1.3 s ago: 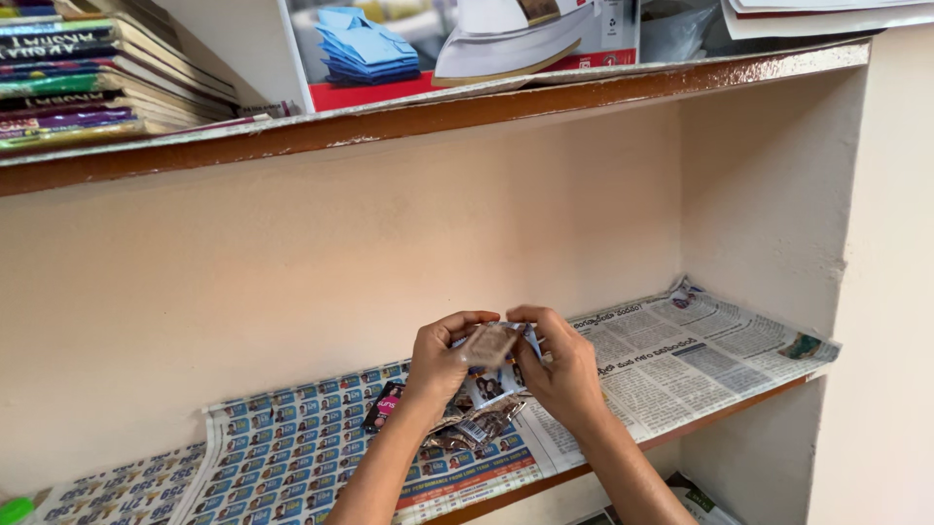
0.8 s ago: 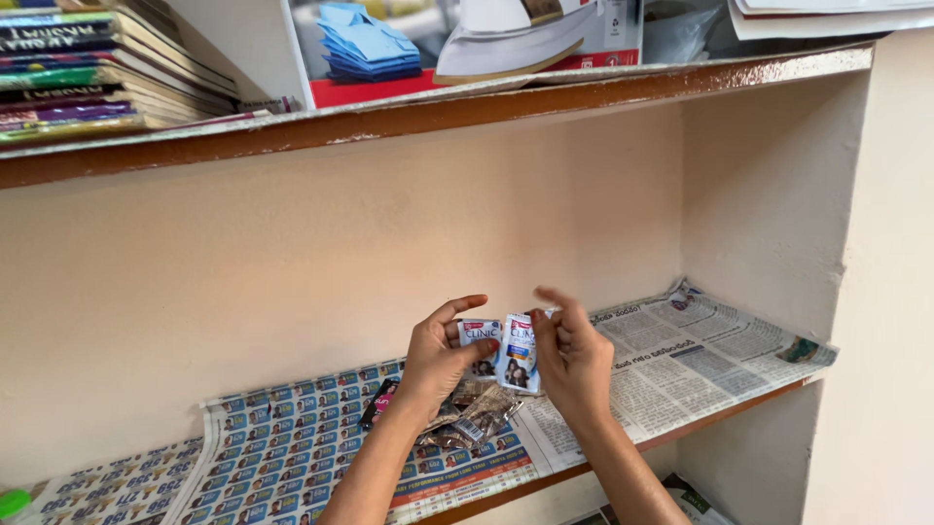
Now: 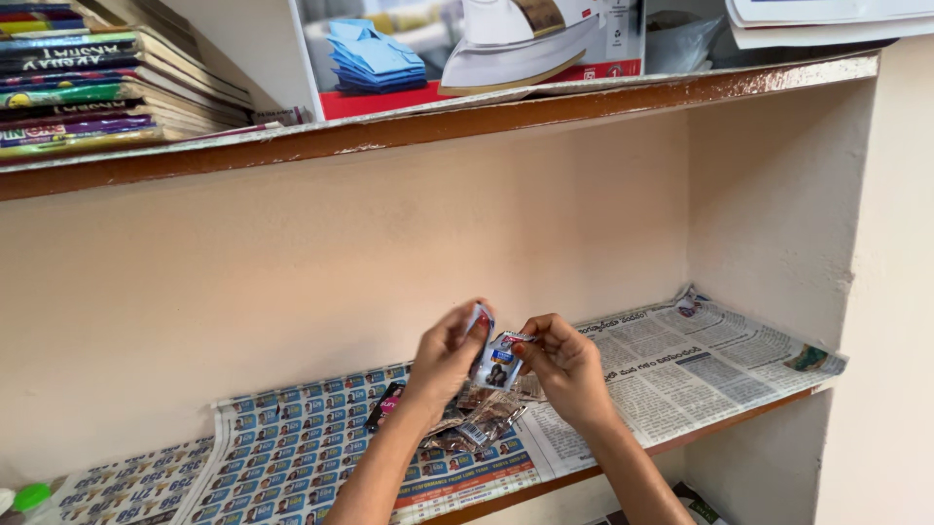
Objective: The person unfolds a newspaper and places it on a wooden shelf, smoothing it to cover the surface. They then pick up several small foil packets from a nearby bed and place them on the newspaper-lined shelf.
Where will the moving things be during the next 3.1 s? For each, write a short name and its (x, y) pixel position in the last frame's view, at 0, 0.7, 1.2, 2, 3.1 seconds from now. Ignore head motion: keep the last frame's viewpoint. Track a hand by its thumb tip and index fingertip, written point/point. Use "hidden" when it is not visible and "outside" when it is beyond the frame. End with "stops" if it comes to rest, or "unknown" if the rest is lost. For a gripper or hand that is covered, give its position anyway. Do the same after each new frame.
small stack of white and blue sachets: (490, 353) (419, 342) (440, 354) (456, 360) (420, 334)
white and blue foil sachet: hidden (509, 388) (505, 394) (500, 362) (453, 334)
left hand: (488, 321)/(488, 306) (440, 320)/(443, 322) (453, 324)/(464, 335) (471, 327)/(479, 342) (461, 330)/(447, 322)
right hand: (518, 345)/(520, 339) (498, 406)/(497, 379) (500, 416)/(514, 381) (524, 372)/(509, 359) (507, 406)/(509, 387)

